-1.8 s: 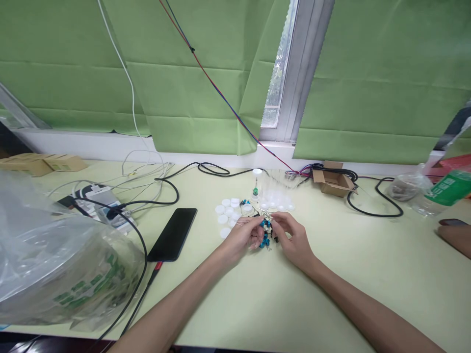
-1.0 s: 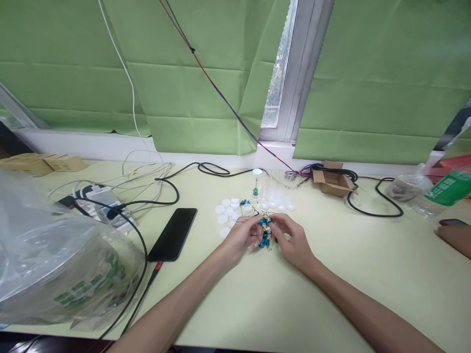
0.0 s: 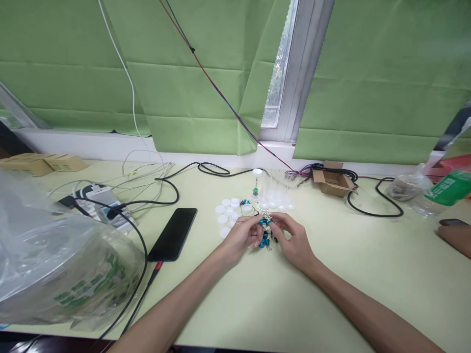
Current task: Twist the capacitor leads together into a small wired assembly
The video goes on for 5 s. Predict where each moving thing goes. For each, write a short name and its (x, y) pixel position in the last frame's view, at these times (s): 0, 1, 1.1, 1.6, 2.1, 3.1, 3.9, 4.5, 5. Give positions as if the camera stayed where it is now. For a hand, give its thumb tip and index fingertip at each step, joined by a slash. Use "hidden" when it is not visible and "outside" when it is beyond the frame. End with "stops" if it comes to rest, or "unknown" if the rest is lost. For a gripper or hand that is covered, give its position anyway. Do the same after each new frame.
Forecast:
right hand: (273, 226)/(270, 218) (273, 224)/(269, 220) (272, 226)/(269, 218) (272, 224)/(269, 227) (274, 222)/(273, 234) (273, 222)/(272, 235) (272, 223)/(269, 229) (271, 228)/(267, 220) (270, 227)/(267, 221)

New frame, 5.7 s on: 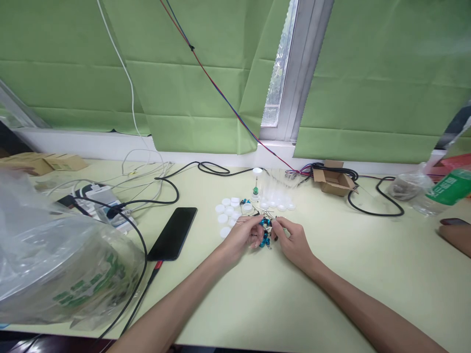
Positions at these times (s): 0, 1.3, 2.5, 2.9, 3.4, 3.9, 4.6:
right hand: (274, 222)/(271, 234) (272, 226)/(268, 219) (272, 226)/(269, 220) (272, 224)/(270, 230) (275, 220)/(277, 241) (272, 226)/(268, 220) (274, 222)/(278, 239)

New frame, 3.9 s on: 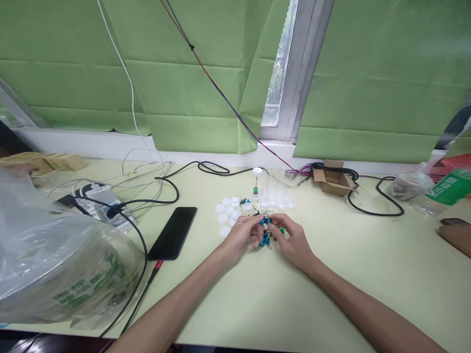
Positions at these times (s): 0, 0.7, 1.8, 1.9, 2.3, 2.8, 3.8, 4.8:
blue beaded wire assembly: (265, 223) (268, 227) (266, 225) (266, 225) (266, 226) (267, 226) (274, 216) (268, 222)
left hand: (264, 214)/(261, 234) (268, 218)/(264, 238) (266, 215)/(262, 236) (267, 216)/(263, 236) (268, 216)/(265, 237) (268, 217)/(265, 237) (277, 228)/(272, 214) (269, 217)/(271, 220)
right hand: (272, 226)/(268, 219) (274, 221)/(278, 239) (273, 223)/(269, 228) (272, 223)/(270, 229) (273, 223)/(272, 231) (273, 223)/(273, 234) (283, 212)/(282, 230) (279, 219)/(275, 231)

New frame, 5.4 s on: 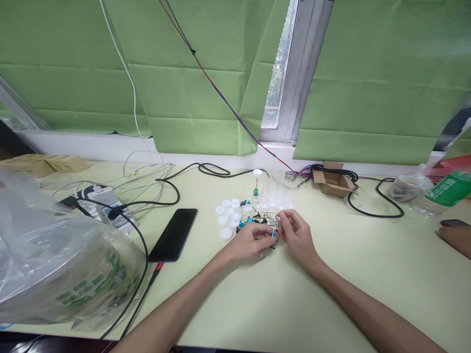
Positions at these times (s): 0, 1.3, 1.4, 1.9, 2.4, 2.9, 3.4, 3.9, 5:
blue beaded wire assembly: (274, 232) (276, 234) (277, 234) (278, 227) (278, 217) (279, 220) (275, 226) stops
small clear plastic tube: hidden hidden hidden hidden hidden hidden hidden (264, 195) (245, 218)
left hand: (281, 238)/(280, 246) (278, 241)/(281, 239) (278, 240)/(281, 237) (275, 230)/(278, 231) (260, 217)/(264, 216) (270, 218)/(273, 214) (271, 202)/(264, 192) (268, 198)/(263, 191) (249, 217)/(254, 207)
right hand: (282, 215)/(278, 220) (284, 212)/(287, 222) (284, 212)/(286, 221) (289, 209)/(288, 221) (297, 209)/(291, 216) (289, 213)/(288, 220) (281, 219)/(281, 224) stops

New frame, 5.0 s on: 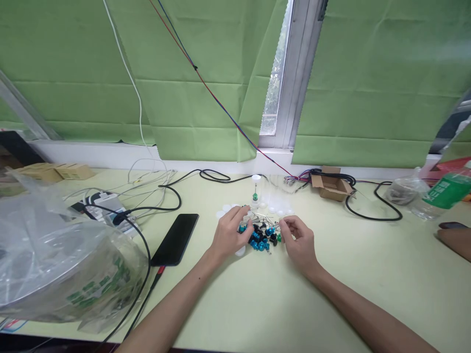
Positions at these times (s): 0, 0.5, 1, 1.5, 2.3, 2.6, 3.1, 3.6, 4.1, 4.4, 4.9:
blue beaded wire assembly: (272, 230) (276, 222) (272, 223) (264, 226) (258, 231) (258, 231) (256, 230) stops
small clear plastic tube: (245, 222) (254, 225) (258, 227) stops
left hand: (249, 221)/(253, 211) (247, 229)/(256, 218) (251, 231)/(259, 222) stops
right hand: (281, 222)/(281, 228) (294, 209)/(296, 218) (291, 211)/(293, 219) (282, 216)/(284, 220) (272, 223)/(277, 229) (272, 224)/(277, 231) (275, 222)/(277, 227) (276, 219)/(278, 230) (275, 222)/(278, 233) stops

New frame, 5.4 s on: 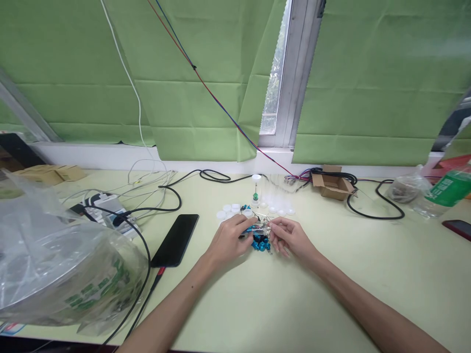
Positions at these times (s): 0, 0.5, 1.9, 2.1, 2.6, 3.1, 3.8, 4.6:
small clear plastic tube: (256, 229) (255, 231) (258, 237) (258, 237) (258, 237) (253, 226) (248, 225) (248, 225)
left hand: (248, 233)/(259, 222) (250, 234)/(262, 224) (253, 240)/(264, 233) (253, 241)/(263, 234) (253, 240)/(264, 234) (250, 232)/(257, 220) (255, 225)/(250, 218) (255, 226)/(252, 219)
right hand: (272, 224)/(269, 229) (274, 231)/(261, 227) (268, 238)/(270, 243) (266, 238)/(270, 244) (267, 239)/(271, 245) (275, 222)/(275, 227) (276, 220)/(268, 215) (275, 223)/(268, 221)

